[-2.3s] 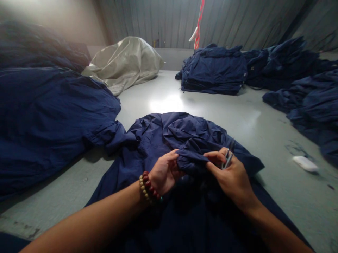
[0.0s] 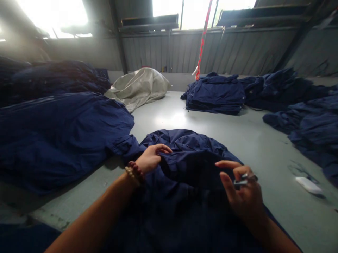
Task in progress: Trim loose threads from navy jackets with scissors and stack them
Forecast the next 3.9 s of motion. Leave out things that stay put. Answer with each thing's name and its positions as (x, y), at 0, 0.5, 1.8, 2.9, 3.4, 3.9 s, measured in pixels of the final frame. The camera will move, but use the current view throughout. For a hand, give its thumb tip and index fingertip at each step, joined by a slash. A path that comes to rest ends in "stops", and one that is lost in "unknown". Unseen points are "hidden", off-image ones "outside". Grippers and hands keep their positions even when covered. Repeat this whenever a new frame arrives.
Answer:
navy hooded jacket: (185, 193) (178, 199) (188, 190) (180, 195) (191, 179) (182, 170)
small metal thread snips: (243, 182) (203, 171) (246, 137) (236, 157) (211, 188) (163, 190)
left hand: (165, 161)/(171, 154) (160, 173)/(166, 160) (159, 183)/(162, 173) (242, 179)/(233, 186) (186, 158)/(180, 168) (133, 143)/(137, 144)
right hand: (218, 175)/(230, 180) (196, 181)/(198, 169) (232, 145)/(240, 146) (229, 155)/(220, 164) (194, 206)/(187, 197) (143, 201)/(148, 198)

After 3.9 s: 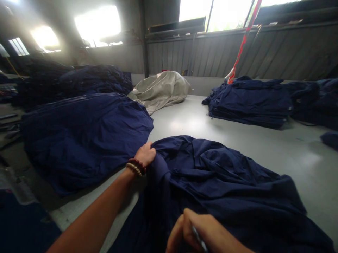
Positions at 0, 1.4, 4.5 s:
navy hooded jacket: (211, 197) (192, 193) (205, 226)
small metal thread snips: (200, 239) (194, 154) (309, 190)
left hand: (153, 151)/(157, 151) (164, 169)/(166, 154) (160, 161)/(166, 142)
right hand: outside/(176, 243) (181, 164)/(189, 148) (278, 185)/(283, 195)

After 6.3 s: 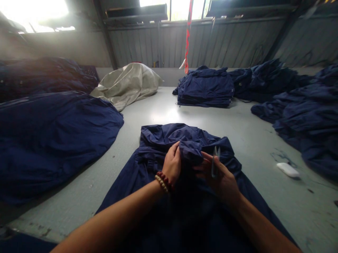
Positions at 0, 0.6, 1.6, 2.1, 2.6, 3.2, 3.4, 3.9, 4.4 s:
navy hooded jacket: (187, 193) (184, 178) (186, 187) (184, 191) (185, 196) stops
small metal thread snips: (215, 161) (212, 169) (208, 162) (207, 163) (209, 163) (210, 171) (209, 161) stops
right hand: (213, 155)/(200, 154) (201, 167)/(197, 163) (199, 162)/(197, 164) (205, 163)/(201, 167) (207, 161)/(203, 163) (204, 164)/(199, 159) (205, 163)/(202, 160) (205, 160)/(202, 160) (204, 162)/(201, 163)

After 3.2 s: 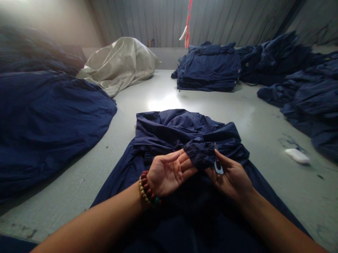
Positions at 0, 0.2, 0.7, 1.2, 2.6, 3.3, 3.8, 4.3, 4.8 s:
navy hooded jacket: (189, 190) (189, 190) (189, 191) (191, 190) (186, 179) (184, 182) (184, 197) (183, 174) (180, 162)
small metal thread snips: (218, 161) (217, 150) (219, 147) (221, 149) (264, 139) hidden hidden hidden (221, 93)
left hand: (182, 154)/(192, 149) (186, 158)/(198, 150) (191, 160)/(194, 152) (189, 158)/(189, 155) (147, 152)/(143, 140) (160, 174)/(161, 149) (154, 188)/(157, 170) (171, 139)/(168, 136) (168, 95)/(170, 93)
right hand: (209, 153)/(205, 148) (211, 152)/(208, 149) (212, 149)/(208, 149) (213, 152)/(207, 152) (248, 136)/(248, 137) (220, 161)/(213, 154) (242, 187)/(230, 175) (197, 136)/(200, 135) (211, 93)/(207, 98)

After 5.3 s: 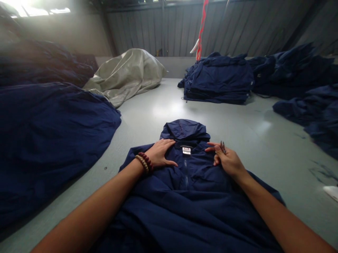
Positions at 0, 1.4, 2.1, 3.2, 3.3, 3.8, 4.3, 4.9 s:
small metal thread snips: (223, 148) (215, 152) (227, 153) (201, 157) (201, 156) (201, 157) stops
left hand: (177, 168)/(177, 143) (183, 150)/(182, 151) (190, 152)/(187, 159) (189, 158)/(189, 159) (190, 159)/(190, 159) (190, 160)/(190, 161) stops
right hand: (214, 144)/(207, 144) (207, 149)/(204, 153) (209, 146)/(211, 145) (198, 160)/(195, 153) (199, 159)/(195, 151) (202, 159)/(196, 152) (200, 160)/(194, 154) (199, 159)/(195, 154)

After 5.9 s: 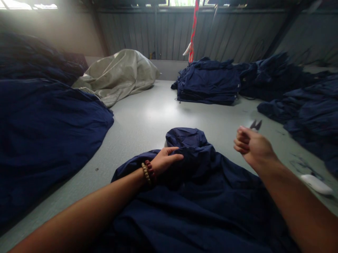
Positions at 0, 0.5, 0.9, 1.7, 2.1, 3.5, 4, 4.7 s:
small metal thread snips: (255, 128) (239, 130) (207, 149) (204, 151) (203, 151) (201, 150) (200, 151) (217, 133)
left hand: (187, 157)/(187, 156) (187, 154)/(185, 155) (187, 157)/(189, 154) (184, 154)/(189, 147) stops
right hand: (235, 127)/(241, 137) (220, 132)/(220, 131) (194, 149)/(193, 147) (196, 152)/(195, 147) (195, 152)/(194, 148) (196, 152)/(194, 149) (195, 153)/(194, 149) (217, 135)/(217, 134)

